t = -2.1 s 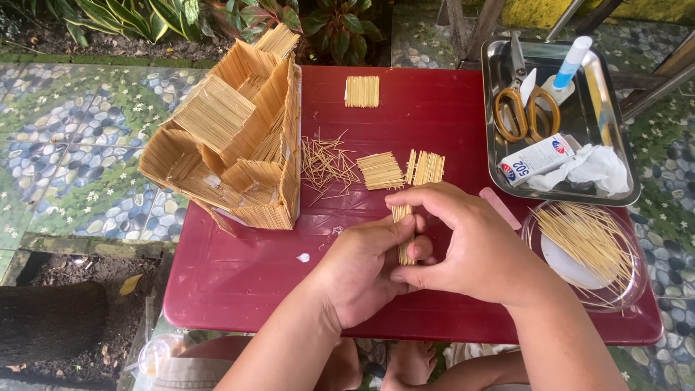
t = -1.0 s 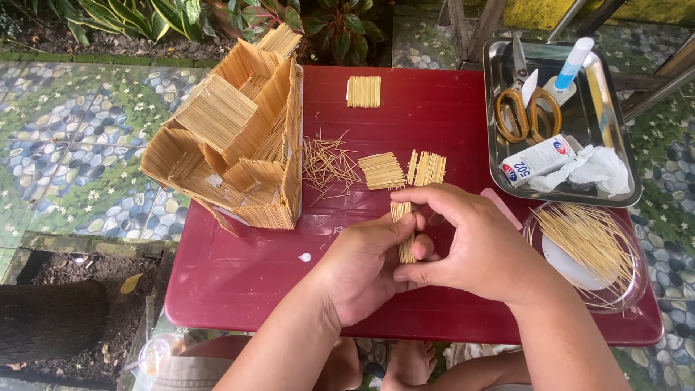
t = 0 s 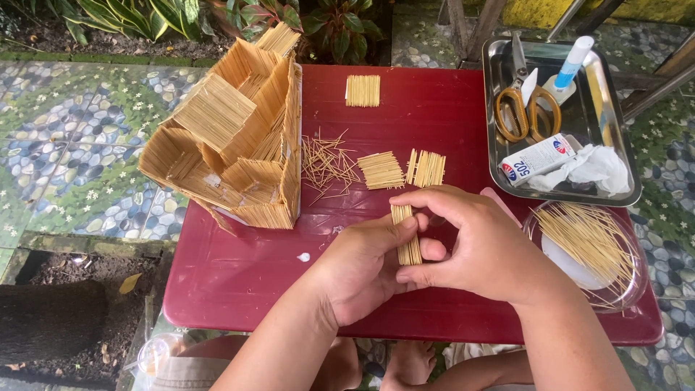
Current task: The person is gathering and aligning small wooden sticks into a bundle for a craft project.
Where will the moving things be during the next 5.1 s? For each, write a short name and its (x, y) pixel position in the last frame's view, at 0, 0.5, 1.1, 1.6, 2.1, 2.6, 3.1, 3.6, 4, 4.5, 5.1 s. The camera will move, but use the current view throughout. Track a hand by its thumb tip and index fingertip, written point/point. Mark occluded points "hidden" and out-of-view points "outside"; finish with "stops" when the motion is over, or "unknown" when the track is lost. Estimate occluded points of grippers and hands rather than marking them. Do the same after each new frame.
right hand: (397, 282)/(392, 203) (401, 288)/(391, 204) (402, 279)/(394, 205) (400, 283)/(392, 208) (400, 282)/(391, 208) (401, 283)/(392, 212) (402, 280)/(392, 205) (405, 277)/(393, 202) (406, 276)/(394, 209) (404, 277)/(390, 214) (408, 271)/(396, 190)

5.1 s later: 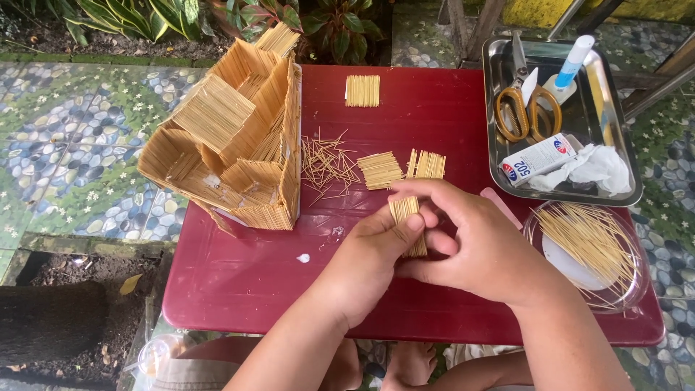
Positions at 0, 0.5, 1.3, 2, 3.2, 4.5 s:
bundle of thin wooden sticks: (409, 226) (409, 225) (415, 229) (416, 224) (414, 225) (494, 163)
left hand: (420, 215)/(434, 223) (418, 219)/(436, 222) (428, 225)/(443, 233) (429, 229)/(446, 242) (427, 223)/(443, 239) (418, 229)/(417, 227)
right hand: (407, 271)/(395, 190) (424, 239)/(404, 222) (417, 237)/(405, 233) (404, 244)/(386, 253) (400, 248)/(390, 266) (472, 171)/(465, 206)

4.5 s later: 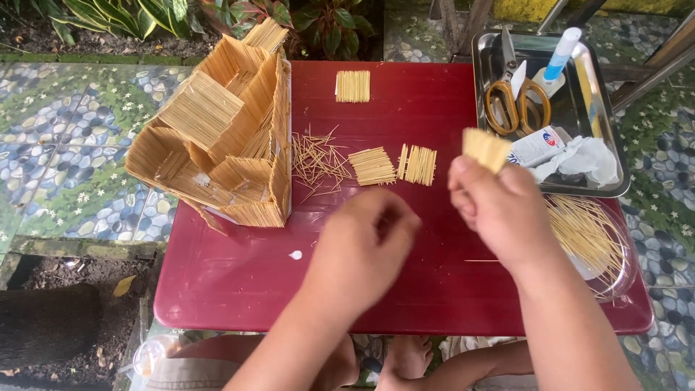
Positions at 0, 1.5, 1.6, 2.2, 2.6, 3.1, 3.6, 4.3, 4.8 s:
bundle of thin wooden sticks: (484, 155) (491, 153) (491, 153) (486, 155) (482, 155) (481, 155) (479, 156) (474, 158) (467, 162)
single thin wooden stick: (482, 261) hidden hidden hidden hidden hidden hidden hidden (384, 204)
left hand: (410, 223)/(409, 220) (490, 341)/(478, 356) (490, 342)/(479, 355) (488, 337)/(475, 339) (480, 334)/(474, 338) (472, 333)/(469, 333) (448, 308)/(447, 307) (424, 276)/(416, 275) (366, 206)/(394, 201)
right hand: (463, 164)/(457, 198) (463, 155)/(455, 189) (463, 156)/(456, 189) (458, 158)/(451, 193) (456, 160)/(449, 192) (455, 160)/(446, 193) (451, 161)/(445, 196) (450, 163)/(444, 197) (446, 163)/(431, 198)

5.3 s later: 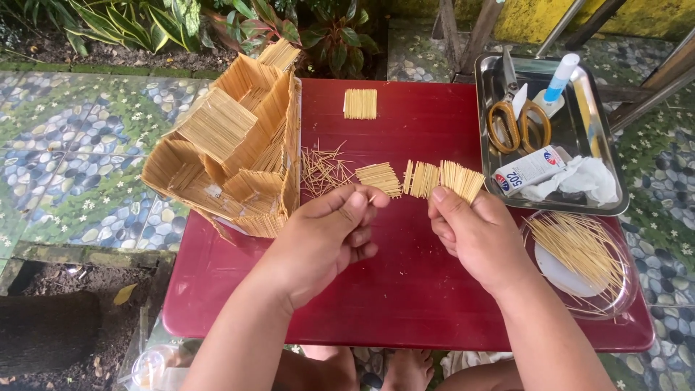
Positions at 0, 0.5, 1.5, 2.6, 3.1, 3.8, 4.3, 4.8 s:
bundle of thin wooden sticks: (460, 185) (455, 188) (418, 214) (415, 219) (407, 228) (422, 238) (439, 231) (444, 250)
single thin wooden stick: (369, 202) (372, 217) hidden hidden hidden hidden hidden hidden
left hand: (362, 196)/(386, 204) (366, 188)/(375, 198) (392, 214)/(395, 213) (398, 212)/(398, 211) (414, 227)/(403, 207) (436, 244)/(434, 236) (424, 218)/(399, 198) (440, 235)/(445, 213)
right hand: (438, 191)/(434, 223) (433, 194)/(430, 226) (397, 210)/(415, 248) (391, 215)/(411, 256) (396, 228)/(403, 257) (437, 254)/(444, 267) (410, 214)/(413, 239) (413, 206)/(401, 188)

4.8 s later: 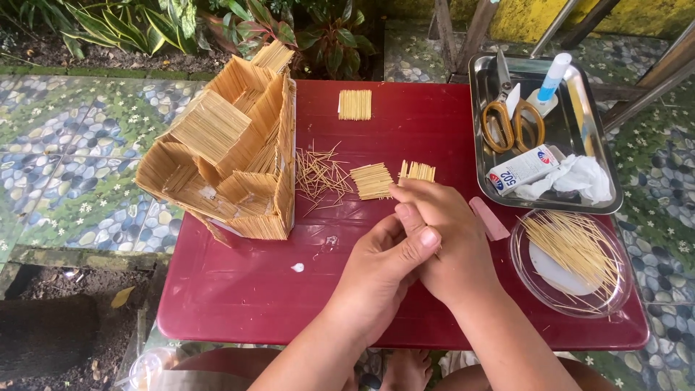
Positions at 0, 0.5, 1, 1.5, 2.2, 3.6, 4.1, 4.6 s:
bundle of thin wooden sticks: (437, 250) (435, 243) (434, 235) (434, 254) hidden hidden (440, 259) (437, 255)
left hand: (432, 234)/(437, 213) (437, 236)/(443, 220) (454, 250)/(446, 235) (432, 232)/(442, 223) (445, 241)/(451, 236) (443, 236)/(452, 234) (437, 239)/(439, 248) (429, 229)/(437, 230)

